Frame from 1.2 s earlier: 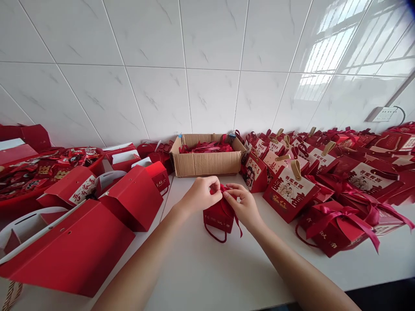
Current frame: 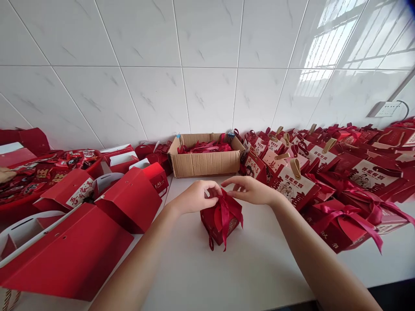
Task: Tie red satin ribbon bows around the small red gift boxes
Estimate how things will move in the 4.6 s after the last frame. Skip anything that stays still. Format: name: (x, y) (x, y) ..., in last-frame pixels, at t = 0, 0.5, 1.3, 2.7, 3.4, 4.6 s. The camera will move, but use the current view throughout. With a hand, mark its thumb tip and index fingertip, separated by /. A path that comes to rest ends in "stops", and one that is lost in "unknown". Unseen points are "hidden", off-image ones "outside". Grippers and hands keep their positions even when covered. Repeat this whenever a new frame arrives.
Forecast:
right hand: (231, 193)/(222, 189) (224, 195)/(221, 195) (234, 196)/(217, 206) stops

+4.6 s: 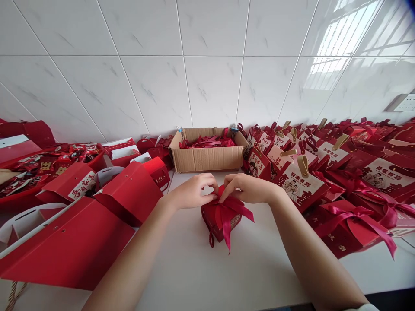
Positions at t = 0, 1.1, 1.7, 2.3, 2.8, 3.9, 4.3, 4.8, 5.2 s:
left hand: (217, 195)/(218, 196) (215, 191)/(219, 198) (222, 188)/(221, 196) (222, 196)/(220, 200) (213, 193)/(217, 200) (227, 197)/(216, 203) (227, 199)/(212, 203) (227, 197)/(207, 203) (227, 196)/(206, 204)
right hand: (237, 192)/(219, 205) (235, 192)/(218, 204) (230, 194)/(221, 194) (232, 196)/(228, 195) (232, 199)/(231, 197) (228, 197)/(225, 194) (233, 194)/(232, 190) stops

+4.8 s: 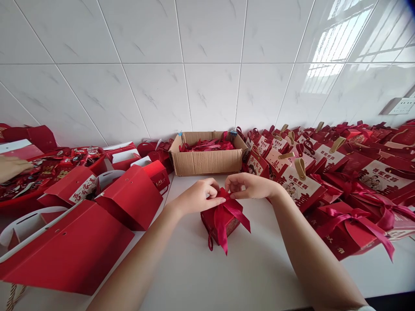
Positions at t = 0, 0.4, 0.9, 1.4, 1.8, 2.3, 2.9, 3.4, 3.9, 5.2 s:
red satin ribbon: (225, 201) (225, 201) (226, 200) (221, 201) (217, 199) (217, 201) (218, 200) (216, 200) (216, 199) (214, 196)
left hand: (226, 200)/(207, 206) (226, 198)/(205, 207) (226, 202)/(204, 206) (224, 190)/(222, 203) (216, 190)/(215, 199) (210, 198)/(212, 204) (211, 195)/(221, 200) (210, 195)/(218, 202) (208, 193)/(213, 200) (206, 191)/(213, 197)
right hand: (233, 198)/(229, 195) (234, 196)/(230, 192) (236, 195)/(234, 192) (238, 195)/(232, 192) (225, 197)/(221, 198) (222, 202)/(220, 205) (225, 201)/(224, 204) (223, 202)/(225, 204) (222, 202)/(224, 203) (215, 197)/(218, 198)

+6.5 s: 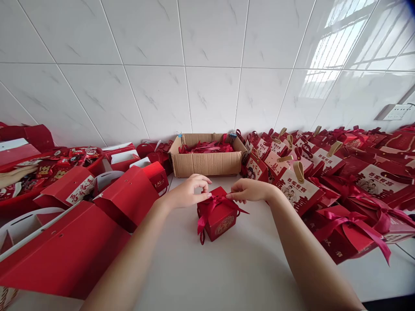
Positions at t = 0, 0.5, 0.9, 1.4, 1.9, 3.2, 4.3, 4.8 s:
left hand: (212, 196)/(204, 199) (223, 198)/(219, 200) (221, 201)/(217, 204) (219, 192)/(215, 197) (208, 201)/(200, 201) (216, 200)/(218, 201) (223, 200)/(217, 203) (219, 225)/(202, 234)
right hand: (225, 200)/(240, 202) (222, 187)/(232, 193) (223, 186)/(231, 192) (230, 197)/(238, 193) (246, 207)/(240, 211) (230, 225)/(229, 232) (239, 227)/(241, 229) (245, 194)/(250, 199)

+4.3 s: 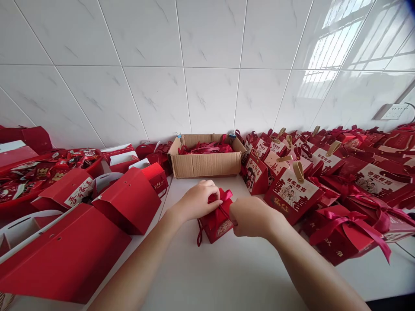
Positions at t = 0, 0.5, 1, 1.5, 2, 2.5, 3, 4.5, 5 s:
small red gift box: (216, 218) (218, 211) (218, 212) (216, 186) (218, 179) (216, 181) (215, 184) (216, 209) (216, 209)
red satin ribbon: (222, 202) (218, 201) (217, 199) (216, 182) (217, 177) (214, 179) (213, 182) (210, 195) (210, 195)
left hand: (224, 200)/(218, 204) (220, 226)/(202, 235) (213, 252)/(203, 261) (184, 206)/(186, 198) (209, 175)/(203, 176) (205, 176)/(201, 176) (200, 180)/(197, 186) (206, 198)/(202, 196) (204, 198)/(200, 197)
right hand: (240, 228)/(242, 230) (246, 194)/(250, 199) (246, 216)/(228, 183) (226, 203)/(221, 167) (224, 194)/(226, 160) (223, 196)/(223, 163) (222, 200)/(221, 167) (215, 194)/(214, 198) (216, 194)/(214, 198)

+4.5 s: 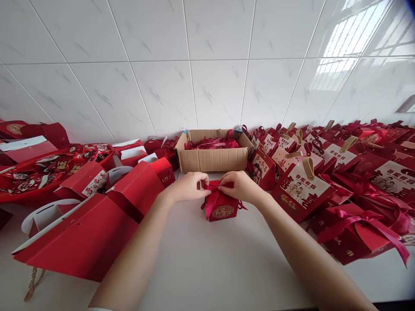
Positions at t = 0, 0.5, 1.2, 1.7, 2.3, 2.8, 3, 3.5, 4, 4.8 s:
left hand: (211, 192)/(207, 190) (209, 192)/(206, 191) (210, 191)/(206, 192) (215, 189)/(205, 193) (213, 188)/(206, 192) (214, 189)/(209, 193) (214, 186)/(207, 193) (214, 187)/(205, 193) (215, 185)/(208, 187) (210, 182)/(205, 181)
right hand: (221, 188)/(219, 192) (221, 189)/(220, 193) (222, 189)/(220, 193) (221, 188)/(220, 192) (222, 188)/(221, 192) (222, 188)/(221, 192) (222, 188)/(221, 192) (221, 188)/(221, 192) (229, 183)/(232, 185) (231, 206)/(247, 212)

